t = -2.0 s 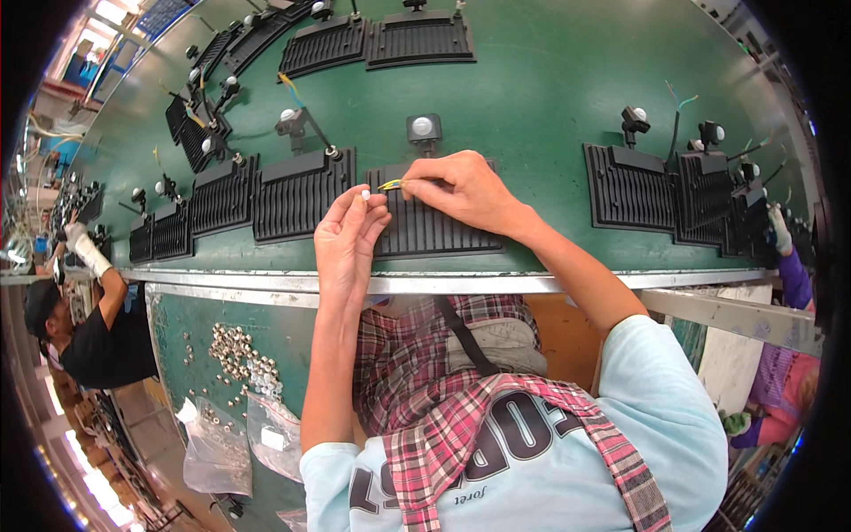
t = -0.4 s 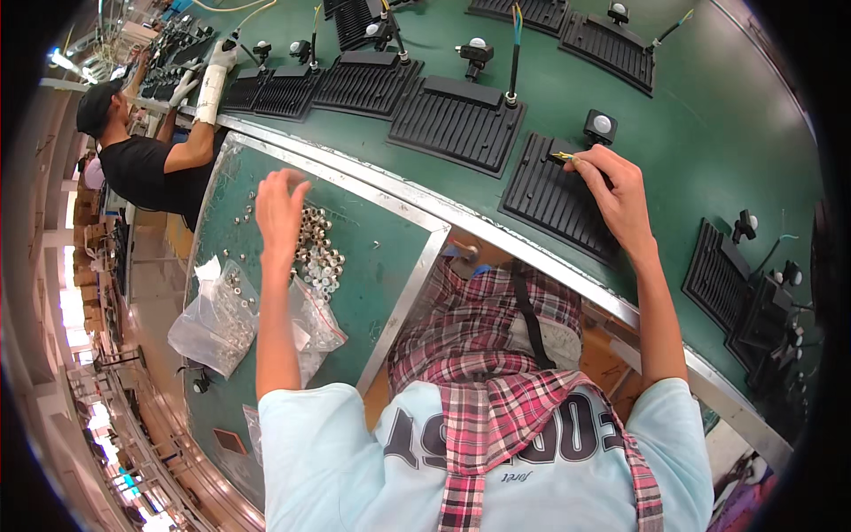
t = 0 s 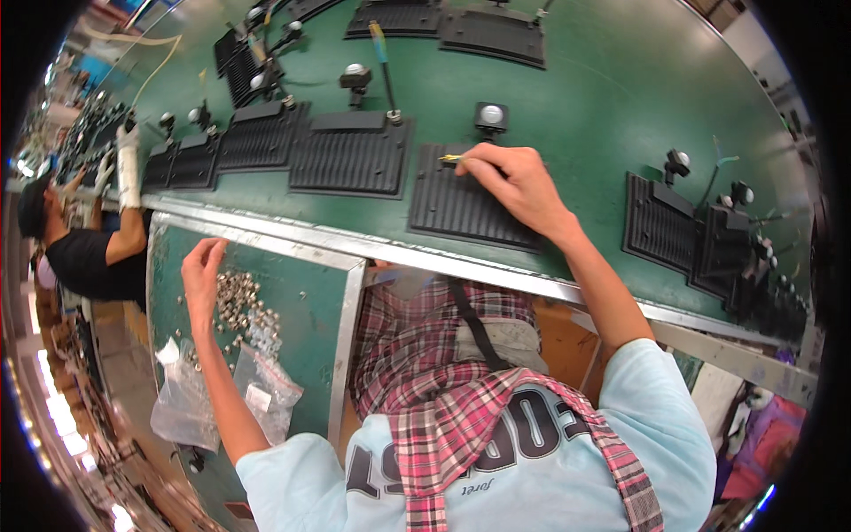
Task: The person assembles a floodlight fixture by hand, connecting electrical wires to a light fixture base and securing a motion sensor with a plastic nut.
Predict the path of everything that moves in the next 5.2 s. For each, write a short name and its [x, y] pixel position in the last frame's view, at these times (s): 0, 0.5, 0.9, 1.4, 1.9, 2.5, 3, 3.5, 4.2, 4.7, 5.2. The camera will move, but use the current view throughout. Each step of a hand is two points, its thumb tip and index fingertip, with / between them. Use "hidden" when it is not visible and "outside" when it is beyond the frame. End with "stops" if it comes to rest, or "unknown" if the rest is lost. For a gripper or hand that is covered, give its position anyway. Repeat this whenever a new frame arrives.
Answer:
black floodlight with motion sensor: [472, 202] [483, 203] [492, 206] [493, 204] [480, 194] [483, 189] [463, 180] [389, 137] [342, 136] stops
black floodlight with motion sensor: [661, 223] [661, 223] [661, 223] [661, 223] [661, 223] [661, 223] [661, 223] [607, 212] [532, 214] [532, 215] [514, 218]
silver metal gland nut: [221, 241] [430, 150] [441, 150] [502, 149] [566, 137] [563, 146] [530, 155] [436, 103] [382, 95] stops
left hand: [226, 247]/[223, 245] [423, 150]/[431, 136] [432, 151]/[441, 135] [488, 142]/[489, 127] [547, 246]/[552, 219] [537, 244]/[544, 221] [529, 236]/[534, 212] [442, 171]/[447, 155] [488, 151]/[491, 128] [523, 116]/[517, 108] [508, 111]/[512, 118]
right hand: [471, 164]/[465, 167] [472, 163]/[467, 163] [469, 161]/[466, 160] [488, 153]/[490, 113] [569, 135]/[567, 130] [570, 148]/[570, 144] [587, 171]/[598, 155] [585, 211]/[598, 181] [560, 103]/[538, 104] [530, 133]/[521, 122] [522, 129]/[512, 135]

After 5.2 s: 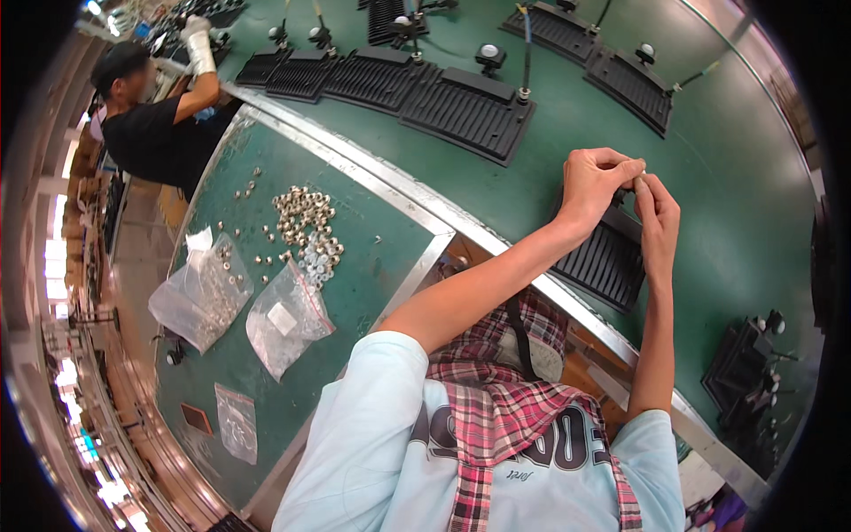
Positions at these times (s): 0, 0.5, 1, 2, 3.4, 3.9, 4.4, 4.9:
black floodlight with motion sensor: [601, 255] [596, 246] [595, 246] [613, 249] [621, 257] [607, 248] [595, 246] [611, 249]
small white plastic grommet: hidden hidden hidden [342, 160] [594, 189] hidden hidden hidden
left hand: [633, 162]/[633, 169] [312, 215]/[310, 211] [304, 210]/[303, 207] [336, 161]/[337, 156] [588, 187]/[587, 178] [556, 204]/[558, 185] [317, 191]/[318, 187] [307, 176]/[310, 171]
right hand: [636, 182]/[624, 183] [637, 180]/[627, 185] [636, 181]/[626, 188] [618, 190]/[610, 194] [603, 201]/[600, 197] [614, 200]/[613, 183] [612, 195]/[609, 193] [607, 192]/[600, 189]

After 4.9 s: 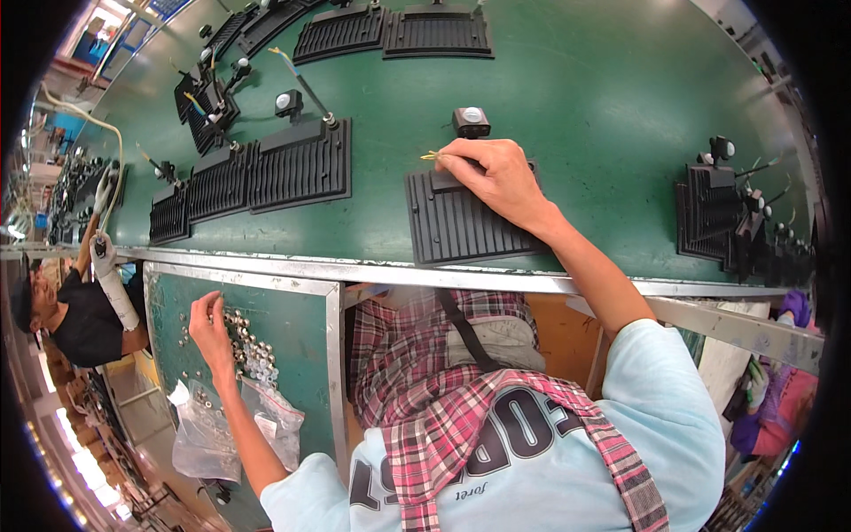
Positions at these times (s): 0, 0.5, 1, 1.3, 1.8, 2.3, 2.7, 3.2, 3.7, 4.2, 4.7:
black floodlight with motion sensor: [472, 215] [474, 215] [484, 220] [482, 221] [477, 218] [477, 221] [479, 220] [470, 211] [443, 192] [343, 157] [289, 160]
black floodlight with motion sensor: [709, 206] [709, 206] [709, 206] [709, 206] [709, 206] [709, 206] [709, 206] [709, 206] [709, 206] [577, 167] [459, 175]
silver metal gland nut: [218, 294] [422, 190] [428, 209] [431, 207] [411, 166] [417, 171] [446, 162] [539, 118] [519, 132] hidden hidden
left hand: [215, 300]/[215, 294] [385, 162]/[391, 163] [431, 218]/[425, 202] [422, 214]/[424, 202] [410, 169]/[408, 157] [412, 166]/[417, 156] [440, 159]/[438, 146] [524, 222]/[522, 199] [509, 240]/[508, 216] [393, 180]/[395, 161] [380, 164]/[372, 141]
right hand: [446, 159]/[441, 159] [449, 159]/[442, 159] [467, 128]/[458, 141] [462, 137]/[454, 148] [445, 165]/[441, 164] [442, 176]/[448, 176] [449, 170]/[445, 154] [545, 122]/[538, 114] [531, 142]/[533, 129] [643, 161]/[654, 152] [517, 197]/[534, 165]

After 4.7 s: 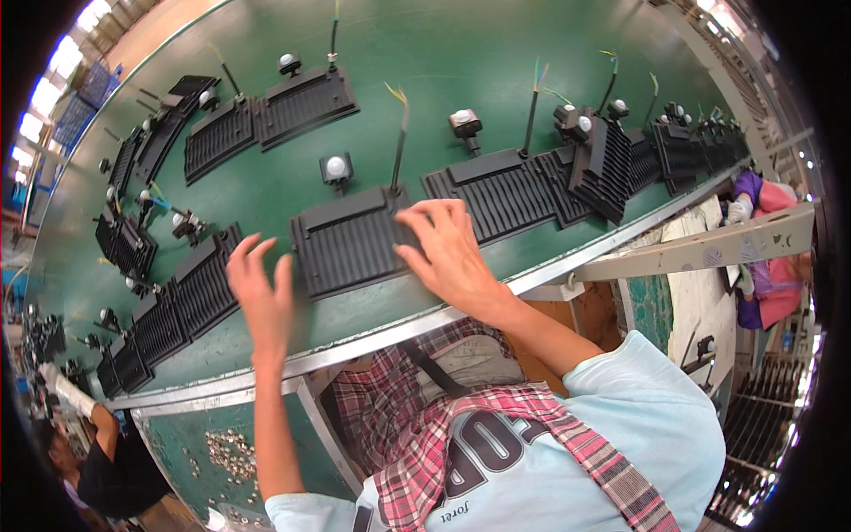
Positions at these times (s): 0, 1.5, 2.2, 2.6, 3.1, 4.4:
black floodlight with motion sensor: [352, 242] [290, 340] [292, 338] [299, 318] [318, 307] [289, 345]
small white plastic grommet: hidden hidden hidden [210, 437] [271, 286] hidden
left hand: [283, 261]/[268, 243] [247, 341]/[244, 331] [251, 456]/[250, 455] [212, 438]/[209, 431] [263, 294]/[268, 278] [275, 331]/[269, 320]
right hand: [411, 238]/[413, 203] [302, 241]/[305, 245] [303, 238]/[303, 242] [297, 256]/[292, 257] [306, 283]/[304, 281] [306, 258]/[302, 258]

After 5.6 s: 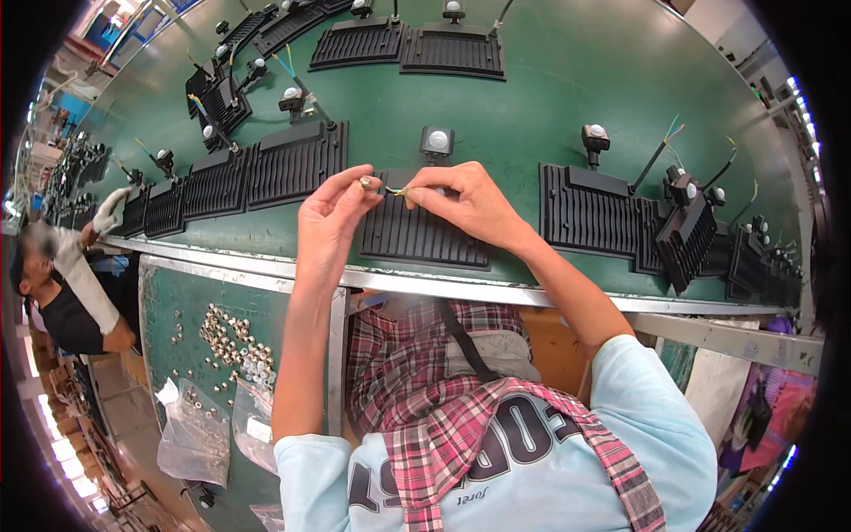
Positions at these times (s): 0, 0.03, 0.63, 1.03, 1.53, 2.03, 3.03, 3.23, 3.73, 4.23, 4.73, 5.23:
black floodlight with motion sensor: [425, 223] [426, 221] [434, 221] [438, 219] [426, 215] [422, 197] [316, 149] stops
black floodlight with motion sensor: [588, 209] [588, 209] [588, 209] [588, 209] [588, 209] [588, 209] [449, 209] [439, 216] [413, 215] [419, 214] [419, 216] [436, 216]
silver metal gland nut: [367, 182] [370, 181] [394, 189] [432, 163] [497, 153] [482, 159] [352, 103] stops
small white plastic grommet: hidden hidden hidden hidden hidden hidden hidden hidden hidden hidden [335, 168] [376, 154]
left hand: [354, 186]/[363, 169] [360, 185]/[369, 168] [393, 187]/[398, 175] [429, 159]/[428, 148] [499, 251]/[484, 177] [488, 221]/[482, 165] [421, 203]/[407, 155] [419, 215]/[408, 170] [259, 318]/[254, 311] [246, 347]/[243, 345] [324, 173]/[337, 163] [362, 154]/[377, 149]
right hand: [416, 193]/[411, 197] [416, 193]/[411, 197] [414, 189]/[408, 190] [441, 163]/[425, 142] [504, 152]/[498, 145] [507, 178]/[511, 164] [481, 188]/[495, 156] [497, 104]/[495, 86] [436, 95]/[426, 107] [421, 129]/[421, 141] [401, 153]/[403, 159] [398, 162]/[396, 162]

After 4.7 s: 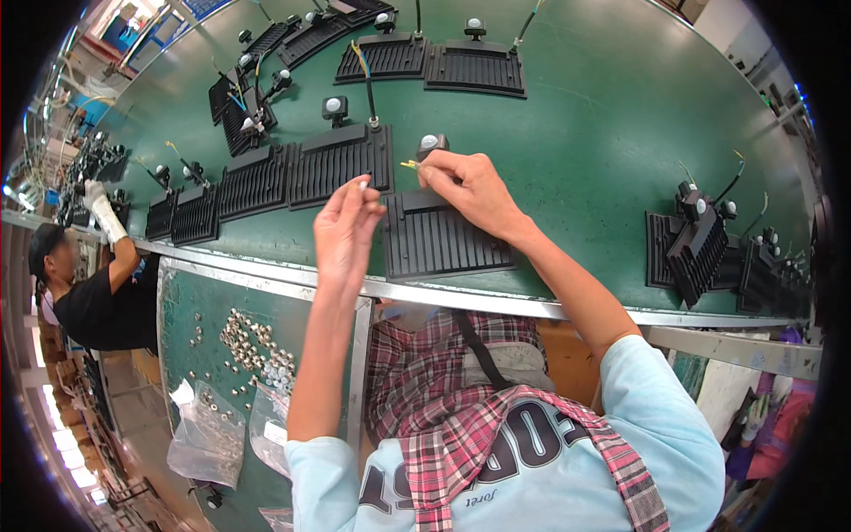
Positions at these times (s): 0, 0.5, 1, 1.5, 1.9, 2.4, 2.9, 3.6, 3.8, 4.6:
black floodlight with motion sensor: [445, 234] [466, 230] [440, 249] [416, 247] [443, 235] [455, 232] [463, 231] [481, 230] [484, 233] [447, 231]
small white plastic grommet: [363, 185] [403, 172] hidden hidden hidden hidden hidden hidden hidden hidden
silver metal gland nut: hidden hidden hidden hidden [271, 286] [386, 170] [400, 172] [417, 161] [447, 166] [543, 142]
left hand: [352, 189]/[364, 179] [390, 172]/[403, 167] [425, 179]/[427, 172] [268, 322]/[260, 317] [271, 291]/[268, 288] [373, 175]/[377, 169] [390, 175]/[388, 162] [409, 164]/[404, 146] [434, 163]/[424, 139] [389, 150]/[359, 121]
right hand: [428, 173]/[428, 178] [424, 181]/[422, 181] [434, 181]/[420, 159] [432, 170]/[427, 167] [425, 178]/[422, 178] [423, 182]/[420, 180] [419, 184]/[418, 181] [429, 177]/[427, 170] [441, 174]/[439, 145] [538, 137]/[534, 139]

